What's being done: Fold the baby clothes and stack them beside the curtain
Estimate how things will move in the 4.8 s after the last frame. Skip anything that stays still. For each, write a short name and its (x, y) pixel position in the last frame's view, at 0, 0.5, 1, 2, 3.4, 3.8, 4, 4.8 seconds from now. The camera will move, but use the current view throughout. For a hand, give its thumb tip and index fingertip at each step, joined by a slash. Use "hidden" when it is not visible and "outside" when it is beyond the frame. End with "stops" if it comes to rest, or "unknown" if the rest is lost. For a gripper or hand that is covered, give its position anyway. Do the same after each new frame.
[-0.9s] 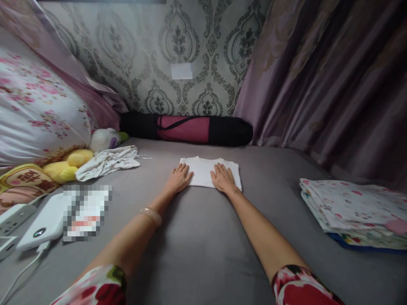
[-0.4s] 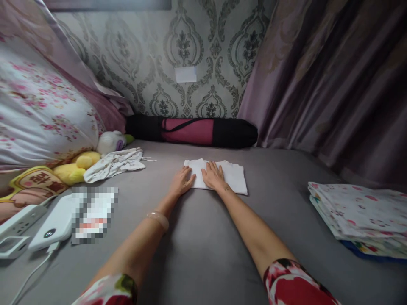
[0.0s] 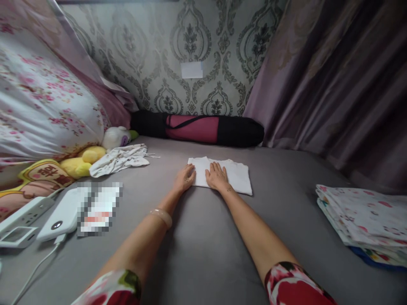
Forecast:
left hand: (194, 172)/(196, 167) (182, 169)/(187, 162) (181, 168)/(185, 161) (186, 163)/(189, 159) (211, 173)/(211, 166) (205, 170)/(202, 164) (205, 170)/(202, 164) (200, 165)/(198, 165)
right hand: (207, 170)/(211, 163) (199, 169)/(205, 162) (191, 168)/(196, 162) (188, 166)/(191, 158) (214, 172)/(214, 165) (219, 173)/(220, 166) (219, 173)/(220, 166) (233, 170)/(232, 168)

